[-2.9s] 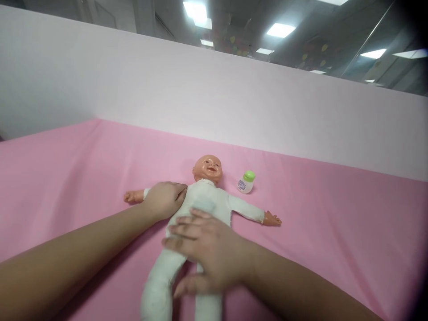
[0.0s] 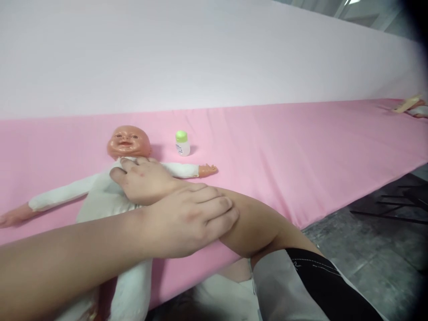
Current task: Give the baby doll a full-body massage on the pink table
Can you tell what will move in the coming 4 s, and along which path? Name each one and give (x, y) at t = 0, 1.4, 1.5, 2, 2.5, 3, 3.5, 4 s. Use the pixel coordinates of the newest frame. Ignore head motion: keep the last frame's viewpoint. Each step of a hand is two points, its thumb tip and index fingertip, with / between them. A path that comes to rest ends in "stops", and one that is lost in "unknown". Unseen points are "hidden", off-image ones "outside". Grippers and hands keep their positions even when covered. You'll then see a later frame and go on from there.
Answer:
baby doll in white cloth suit: (119, 205) (117, 206) (117, 206) (118, 205) (100, 213) (106, 212) (118, 205) (109, 208)
left hand: (220, 226)/(237, 217) (217, 259)/(224, 238) (220, 257)/(242, 228) (219, 270)/(236, 237) (101, 180)/(117, 174) (107, 176)/(114, 181) (106, 176)/(114, 177) (132, 244)/(151, 214)
right hand: (124, 179)/(118, 174) (126, 184)/(117, 176) (124, 184)/(116, 175) (123, 186)/(114, 176) (123, 189)/(109, 182) (90, 275)/(63, 241) (140, 187)/(135, 169) (168, 175)/(152, 166)

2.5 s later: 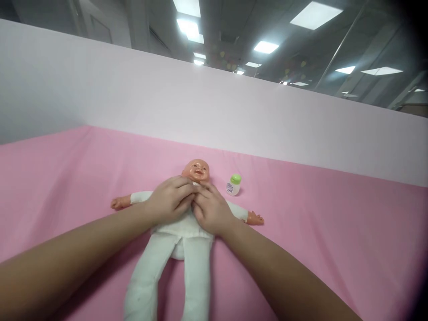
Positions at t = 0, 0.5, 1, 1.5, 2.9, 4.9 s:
baby doll in white cloth suit: (186, 218) (185, 220) (188, 216) (190, 218) (192, 213) (188, 210)
left hand: (192, 194)/(199, 192) (181, 189)/(181, 193) (181, 188)/(182, 190) (205, 257)/(222, 237) (182, 188)/(188, 185) unknown
right hand: (195, 204)/(187, 195) (169, 268)/(160, 229) (204, 208)/(204, 191) (222, 204)/(211, 192) (209, 197)/(206, 187) unknown

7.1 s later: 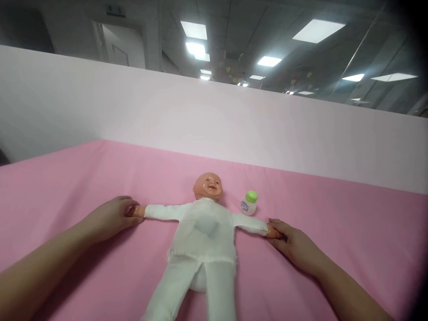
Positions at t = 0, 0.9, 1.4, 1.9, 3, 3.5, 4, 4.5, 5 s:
left hand: (144, 216)/(136, 216) (149, 202)/(149, 202) (145, 202)/(147, 198) (149, 201)/(147, 201) (147, 200)/(151, 208) (148, 209)/(150, 203) (145, 198)/(150, 205) (148, 208)/(151, 201) (148, 199)/(152, 205)
right hand: (271, 236)/(266, 223) (277, 227)/(273, 215) (275, 223)/(270, 220) (274, 228)/(275, 226) (271, 223)/(273, 239) (271, 229)/(268, 223) (277, 220)/(275, 237) (277, 227)/(271, 220) (274, 226)/(277, 237)

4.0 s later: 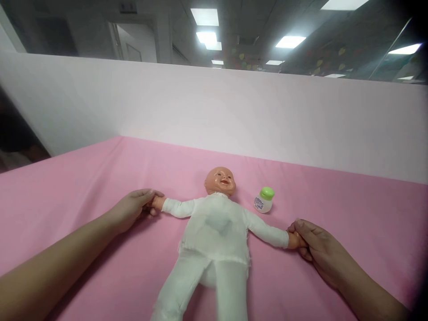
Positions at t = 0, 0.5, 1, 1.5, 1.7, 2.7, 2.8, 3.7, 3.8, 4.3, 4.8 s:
left hand: (156, 190)/(162, 196) (159, 200)/(162, 193) (159, 191)/(163, 197) (159, 199)/(163, 193) (161, 201)/(164, 196) (161, 199)/(164, 197) (161, 197)/(164, 198) (159, 199)/(162, 194) (159, 197)/(161, 195) (158, 194)/(161, 190) (160, 199)/(160, 196)
right hand: (295, 219)/(292, 236) (295, 226)/(288, 218) (291, 225)/(294, 237) (295, 224)/(289, 212) (290, 226)/(288, 221) (287, 230)/(288, 230) (287, 228)/(290, 233) (287, 229)/(284, 228) (286, 232)/(288, 233) (296, 219)/(288, 229) (287, 236)/(283, 231)

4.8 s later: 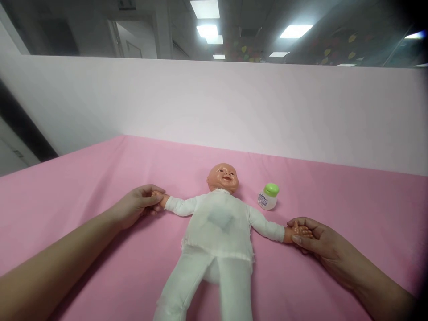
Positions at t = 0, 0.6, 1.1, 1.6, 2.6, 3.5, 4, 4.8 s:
left hand: (163, 196)/(162, 194) (162, 196)/(165, 191) (164, 207)/(170, 194) (170, 203)/(169, 193) (178, 184)/(176, 188) (195, 223)/(211, 215) (177, 185)/(173, 189) (196, 219)/(210, 211)
right hand: (292, 233)/(288, 228) (302, 219)/(289, 216) (297, 222)/(290, 212) (289, 215)/(289, 218) unknown

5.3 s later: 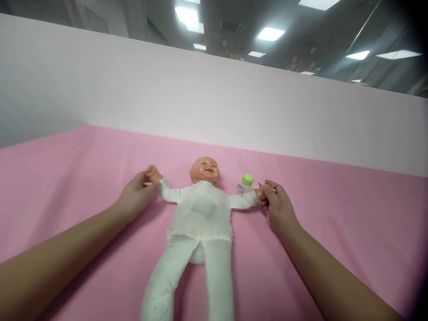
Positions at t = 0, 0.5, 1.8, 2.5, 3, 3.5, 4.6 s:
left hand: (160, 183)/(158, 180) (165, 187)/(163, 181) (167, 189)/(164, 180) (178, 220)/(193, 210) (163, 183)/(160, 179) (171, 193)/(168, 180) (161, 182)/(157, 179)

